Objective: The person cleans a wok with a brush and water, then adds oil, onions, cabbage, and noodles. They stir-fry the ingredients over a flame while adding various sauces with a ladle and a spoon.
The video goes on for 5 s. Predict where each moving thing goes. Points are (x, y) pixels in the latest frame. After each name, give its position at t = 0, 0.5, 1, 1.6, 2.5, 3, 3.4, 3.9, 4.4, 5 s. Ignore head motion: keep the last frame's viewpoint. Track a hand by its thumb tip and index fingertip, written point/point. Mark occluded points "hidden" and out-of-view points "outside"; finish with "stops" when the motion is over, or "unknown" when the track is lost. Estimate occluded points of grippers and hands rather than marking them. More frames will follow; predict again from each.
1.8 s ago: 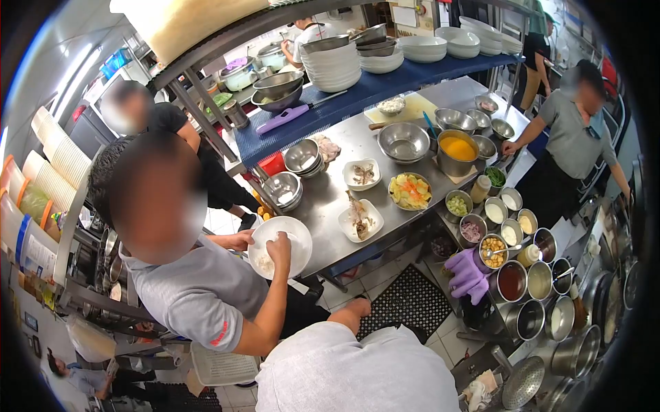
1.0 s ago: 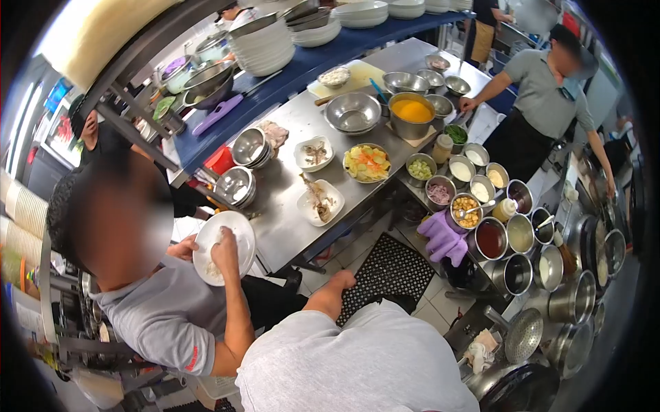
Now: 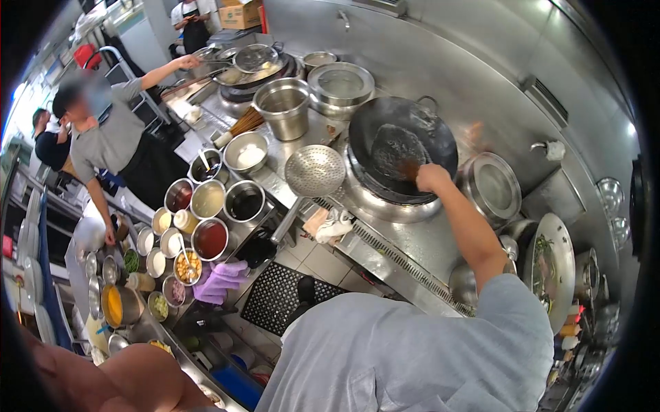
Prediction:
bamboo wok brush: (414, 171) (407, 175) (411, 142) (388, 144) (380, 150) (416, 160) (374, 114) (374, 116) (425, 166) (398, 163)
right hand: (423, 182)/(424, 179) (423, 188)/(425, 188) (415, 163)/(415, 159) (397, 159)/(396, 145) (378, 162)/(382, 146) (416, 174)/(418, 176) (371, 138)/(380, 126) (374, 141)/(380, 126) (427, 181)/(428, 180) (409, 173)/(404, 168)

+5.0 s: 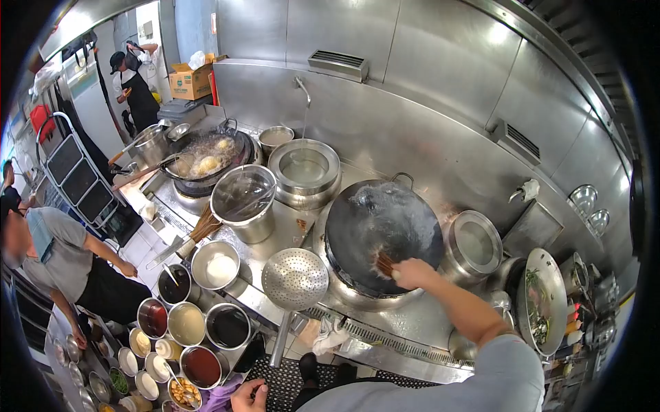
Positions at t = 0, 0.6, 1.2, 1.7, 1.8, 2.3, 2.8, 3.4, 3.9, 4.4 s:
bamboo wok brush: (389, 267) (404, 223) (417, 211) (415, 240) (426, 229) (366, 252) (362, 274) (397, 264) (374, 268) (406, 270)
left hand: (266, 387)/(263, 381) (267, 389)/(263, 383) (260, 383)/(257, 377) (264, 377)/(262, 373) (261, 378)/(260, 376) (272, 377)/(271, 375) (258, 387)/(257, 385) (267, 380)/(265, 376) (283, 370)/(281, 366) (342, 270)/(340, 274)
right hand: (403, 276)/(395, 269) (409, 244)/(411, 242) (421, 234)/(421, 228) (425, 254)/(425, 251) (438, 244)/(439, 242) (394, 271)/(385, 261) (394, 293)/(381, 278) (417, 286)/(410, 268) (405, 289)/(394, 270) (422, 294)/(421, 273)

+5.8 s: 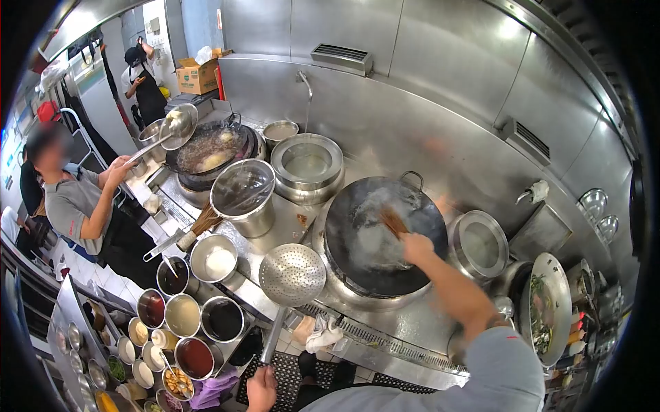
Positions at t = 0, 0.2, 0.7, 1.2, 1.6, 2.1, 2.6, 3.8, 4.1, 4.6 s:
bamboo wok brush: (396, 226) (386, 274) (371, 260) (377, 274) (429, 257) (420, 265) (411, 278) (425, 246) (463, 300) (439, 317)
left hand: (268, 371)/(269, 376) (267, 382)/(265, 382) (251, 379)/(252, 381) (243, 387)/(240, 380) (239, 392)/(236, 386) (264, 381)/(266, 390) (372, 361)/(375, 362) (344, 275)/(355, 279) (343, 267)/(352, 276) (364, 263)/(360, 272)
right hand: (408, 253)/(402, 243) (402, 282)/(390, 270) (382, 271)/(376, 255) (391, 280)/(384, 267) (430, 275)/(429, 272) (427, 275)/(428, 274) (415, 281)/(411, 274) (433, 263)/(433, 255) (457, 325)/(464, 311) (444, 325)/(444, 319)

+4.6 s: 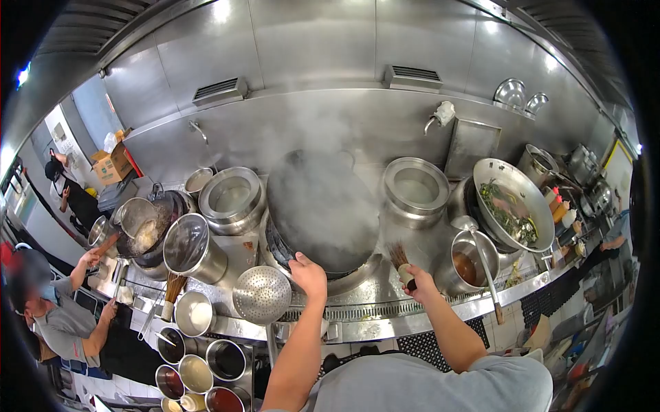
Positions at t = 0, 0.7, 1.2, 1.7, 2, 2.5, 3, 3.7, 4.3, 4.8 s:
large black wok: (323, 212) (363, 213) (387, 207) (329, 202) (305, 224) (323, 221) stops
bamboo wok brush: (402, 265) (397, 262) (396, 267) (408, 259) (421, 281) (418, 291) (422, 290) (418, 283) (427, 250) (351, 207)
left hand: (298, 253)/(302, 262) (332, 242)/(333, 250) (369, 234)/(365, 240) (282, 214)/(289, 218) (273, 262)/(280, 260) (335, 278)/(328, 269) (330, 282)/(328, 276) (372, 339)/(376, 341) (341, 344)/(341, 345) (330, 282)/(323, 282)
right hand: (408, 269)/(409, 264) (402, 265)/(401, 263) (402, 268)/(398, 269) (415, 271)/(413, 264) (425, 297)/(426, 287) (421, 316)/(428, 299) (423, 316)/(433, 298) (423, 305)/(426, 294) (436, 276)/(438, 259) (361, 228)/(360, 225)

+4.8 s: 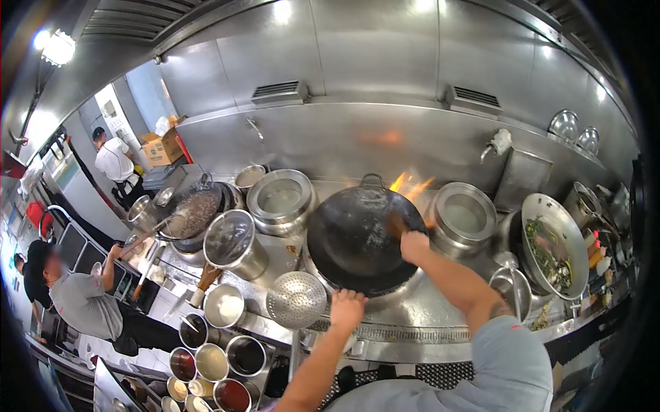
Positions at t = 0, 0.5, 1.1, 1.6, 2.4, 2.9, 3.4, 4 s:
large black wok: (367, 239) (361, 241) (362, 240) (357, 243) (356, 246) (354, 245) (358, 242) (361, 237)
bamboo wok brush: (400, 229) (349, 233) (390, 229) (340, 239) (370, 226) (356, 261) (383, 214) (357, 270)
right hand: (407, 251)/(407, 248) (373, 253)/(364, 239) (403, 249)/(398, 239) (367, 251)/(357, 231) (375, 248)/(373, 237) (387, 266)/(374, 249) (391, 237)/(389, 226) (387, 258)/(382, 244)

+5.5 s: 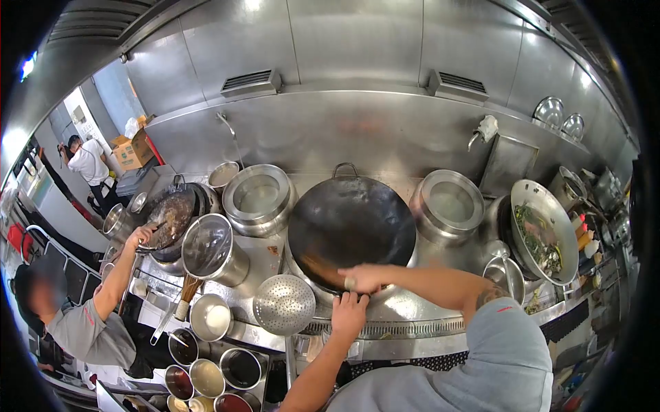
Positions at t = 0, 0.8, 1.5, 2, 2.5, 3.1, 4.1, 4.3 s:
bamboo wok brush: (330, 274) (322, 249) (407, 198) (469, 233) (451, 308) stops
long-handled steel ladle: (506, 268) (506, 268) (506, 268) (506, 268) (506, 268) (539, 289) (532, 317) (539, 320)
left hand: (362, 306)/(364, 303) (362, 304)/(364, 301) (363, 306)/(365, 303) (377, 330)/(376, 323) (381, 362)/(381, 363) (379, 356)/(384, 352) (380, 371)/(374, 370) (351, 380)/(348, 380)
right hand: (375, 266)/(365, 254) (364, 246)/(350, 228) (415, 231)/(413, 220) (461, 273)/(477, 248) (485, 327)/(499, 308) (520, 329)/(521, 332) (529, 337)/(532, 337) (529, 332)/(530, 336)

